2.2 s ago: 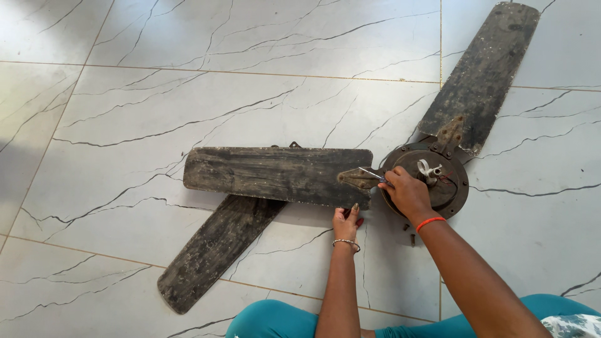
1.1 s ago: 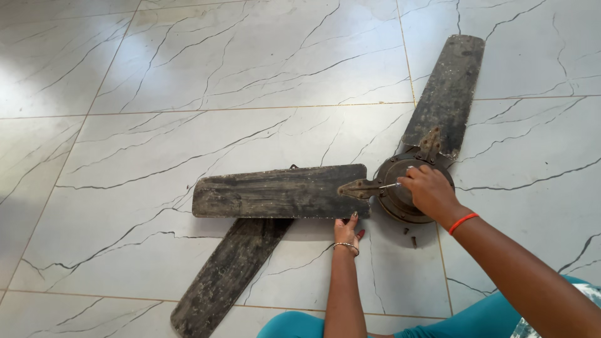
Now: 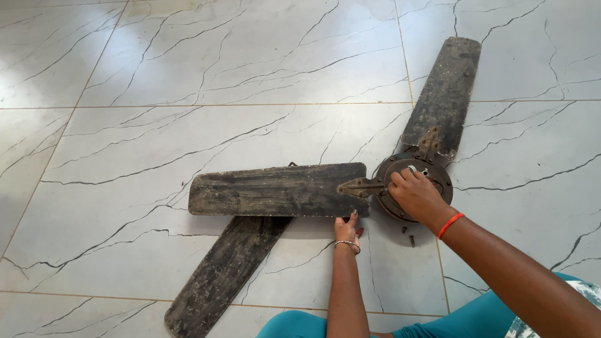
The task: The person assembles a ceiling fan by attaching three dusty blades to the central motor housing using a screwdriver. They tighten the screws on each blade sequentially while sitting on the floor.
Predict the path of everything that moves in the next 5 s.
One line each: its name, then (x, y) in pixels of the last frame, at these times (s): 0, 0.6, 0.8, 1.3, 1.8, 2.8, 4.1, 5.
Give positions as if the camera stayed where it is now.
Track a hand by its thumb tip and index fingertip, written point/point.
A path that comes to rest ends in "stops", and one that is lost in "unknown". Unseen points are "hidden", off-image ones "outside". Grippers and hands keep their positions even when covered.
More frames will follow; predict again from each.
screwdriver: (392, 185) hidden hidden hidden hidden hidden (379, 185) (357, 195)
ceiling fan motor with two dusty blades: (413, 187) (413, 185) (413, 184) (411, 184) (412, 185) (408, 184) (397, 185) (402, 194)
left hand: (356, 211)/(349, 214) (356, 211)/(349, 209) (356, 210)/(351, 209) (355, 209)/(350, 209) (354, 208)/(350, 210) (352, 209)/(346, 209) (385, 205)/(389, 184) (363, 193)/(359, 190)
right hand: (404, 191)/(402, 193) (388, 185)/(384, 182) (384, 184)/(382, 182) (389, 181)/(384, 177) (393, 178)/(389, 176) (385, 183)/(384, 181) (378, 189)/(377, 186) (401, 183)/(394, 182)

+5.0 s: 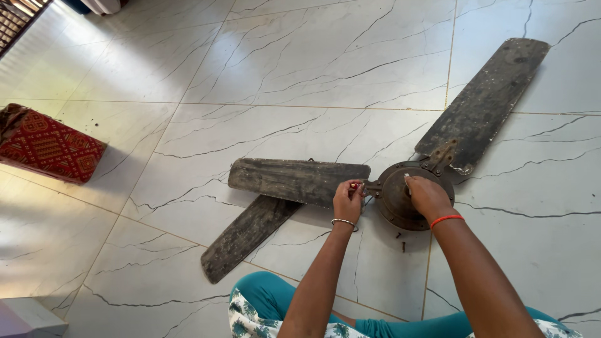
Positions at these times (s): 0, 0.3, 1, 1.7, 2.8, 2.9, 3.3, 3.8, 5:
screwdriver: (355, 187) (358, 188) (357, 189) (362, 184) (364, 176) stops
left hand: (361, 186)/(359, 183) (361, 189)/(359, 182) (362, 191)/(360, 182) (368, 186)/(363, 179) (371, 177)/(367, 169) (370, 176)/(368, 167) stops

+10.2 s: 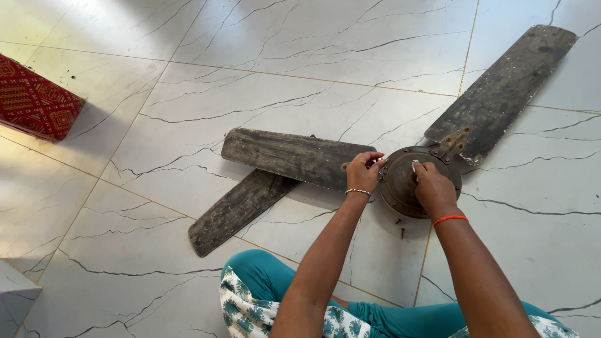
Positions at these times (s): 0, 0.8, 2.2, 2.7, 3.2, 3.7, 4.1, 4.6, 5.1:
screwdriver: (378, 161) (382, 161) (380, 162) (382, 165) (386, 165) (366, 173) (382, 170) (401, 165) (412, 167)
left hand: (384, 160)/(382, 154) (387, 162)/(389, 155) (385, 163)/(380, 159) (383, 166)/(387, 159) (393, 165)/(390, 159) (371, 176)/(368, 169) (381, 174)/(380, 169) (391, 185)/(393, 193) (377, 194)/(372, 194)
right hand: (424, 177)/(414, 162) (424, 177)/(414, 161) (426, 179)/(416, 163) (426, 177)/(417, 161) (431, 178)/(421, 162) (430, 176)/(425, 165) (388, 176)/(384, 159) (396, 169)/(398, 158) (402, 170)/(408, 162)

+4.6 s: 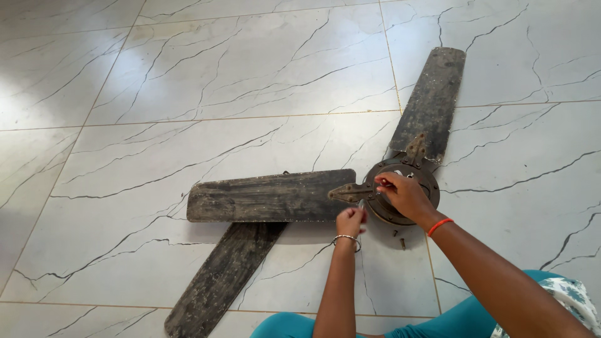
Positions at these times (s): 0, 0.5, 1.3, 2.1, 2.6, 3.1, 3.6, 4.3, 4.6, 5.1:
left hand: (362, 205)/(365, 213) (346, 217)/(340, 219) (354, 216)/(349, 218) stops
right hand: (379, 189)/(377, 179) (383, 189)/(385, 180) (383, 190)/(386, 182) (388, 189)/(386, 189) (377, 185)/(378, 186) (379, 185)/(378, 185) (377, 186)/(375, 186) (381, 182)/(380, 182) (375, 186)/(374, 188) (387, 195)/(387, 195)

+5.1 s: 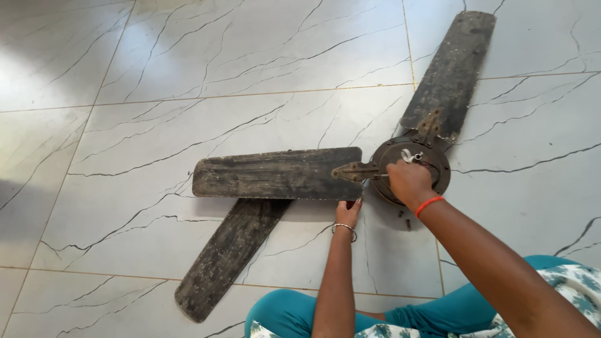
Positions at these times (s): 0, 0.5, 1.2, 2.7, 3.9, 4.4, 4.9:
screwdriver: (386, 176) (398, 201) (419, 199) (421, 190) (400, 201) (400, 211) (355, 183)
ceiling fan motor with two dusty blades: (410, 172) (401, 167) (397, 170) (398, 170) (404, 164) stops
left hand: (360, 198)/(357, 199) (382, 212)/(375, 208) (380, 212)/(358, 198) (399, 212)/(362, 197) (390, 212)/(367, 189) (378, 205)/(360, 186) (330, 194)/(320, 196)
right hand: (394, 176)/(394, 176) (402, 206)/(405, 203) (413, 196)/(418, 199) (420, 196)/(421, 184) (411, 214)/(403, 196) (400, 216)/(400, 212) (352, 192)/(353, 192)

